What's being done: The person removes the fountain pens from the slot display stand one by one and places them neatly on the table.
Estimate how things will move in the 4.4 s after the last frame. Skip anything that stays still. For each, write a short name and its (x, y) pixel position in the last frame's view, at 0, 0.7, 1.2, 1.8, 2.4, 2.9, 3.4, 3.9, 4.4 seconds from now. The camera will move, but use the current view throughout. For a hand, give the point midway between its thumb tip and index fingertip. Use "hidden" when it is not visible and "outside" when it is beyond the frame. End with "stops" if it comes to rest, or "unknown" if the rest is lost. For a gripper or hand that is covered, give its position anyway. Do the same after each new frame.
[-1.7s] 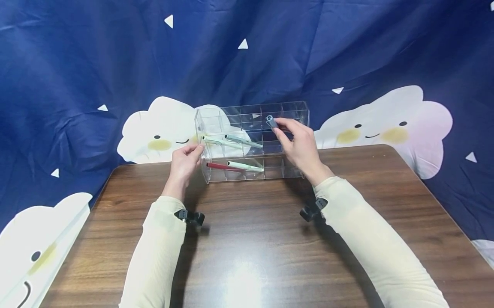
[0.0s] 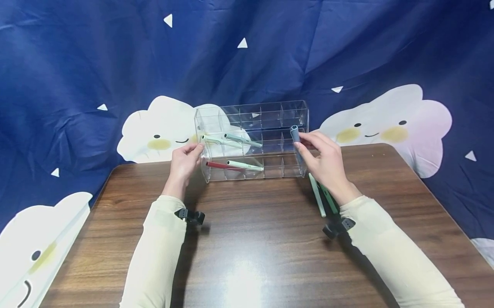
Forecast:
light blue fountain pen: (297, 144) (309, 156) (320, 165) (331, 171) (340, 181) (341, 189) (341, 190) (339, 191) (342, 199)
right hand: (302, 140) (314, 150) (324, 156) (335, 162) (345, 170) (343, 176) stops

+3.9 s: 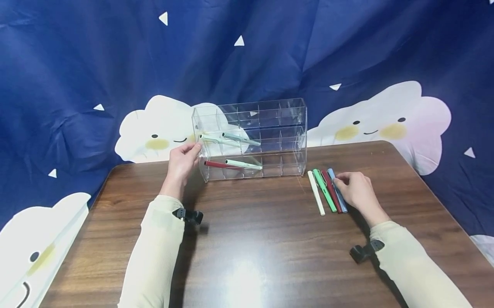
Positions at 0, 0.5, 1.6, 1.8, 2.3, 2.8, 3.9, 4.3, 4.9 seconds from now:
right hand: (342, 177) (343, 174) (322, 159) (316, 159) (302, 158) (288, 157) (265, 160) (255, 160) (246, 161)

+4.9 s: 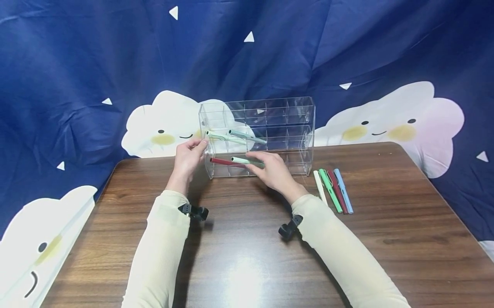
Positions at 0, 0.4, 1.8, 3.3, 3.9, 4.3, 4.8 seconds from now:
pale mint fountain pen: (247, 162) (246, 161) (256, 154) (270, 148) (281, 150) (294, 154) (310, 161)
right hand: (252, 159) (248, 161) (260, 152) (274, 146) (286, 147) (300, 149) (316, 154)

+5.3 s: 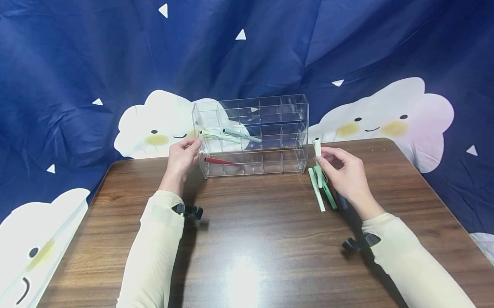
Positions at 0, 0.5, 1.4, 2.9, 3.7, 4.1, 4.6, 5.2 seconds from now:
pale mint fountain pen: (319, 163) (328, 167) (344, 176) (342, 186) (347, 176) stops
right hand: (324, 154) (335, 156) (350, 163) (350, 174) (344, 162) (339, 155) (326, 147) (311, 141)

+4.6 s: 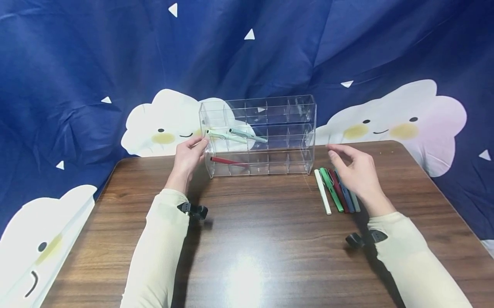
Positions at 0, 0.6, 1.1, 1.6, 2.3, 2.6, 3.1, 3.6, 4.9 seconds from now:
right hand: (334, 148) (318, 142) (306, 141) (294, 139) (277, 135) (269, 134) (256, 133) (249, 134) (253, 131)

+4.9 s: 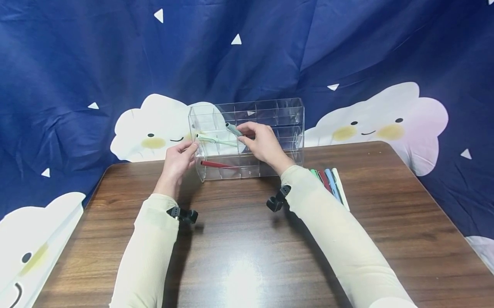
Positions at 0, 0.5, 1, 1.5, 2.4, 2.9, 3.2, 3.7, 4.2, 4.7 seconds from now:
grey-teal fountain pen: (238, 133) (243, 128) (250, 121) (257, 117) (279, 131) (293, 142) (300, 147) (307, 153) (315, 157) (324, 163)
right hand: (243, 134) (249, 128) (256, 121) (263, 117) (285, 129) (297, 139) (305, 142) (313, 149) (320, 153) (330, 157)

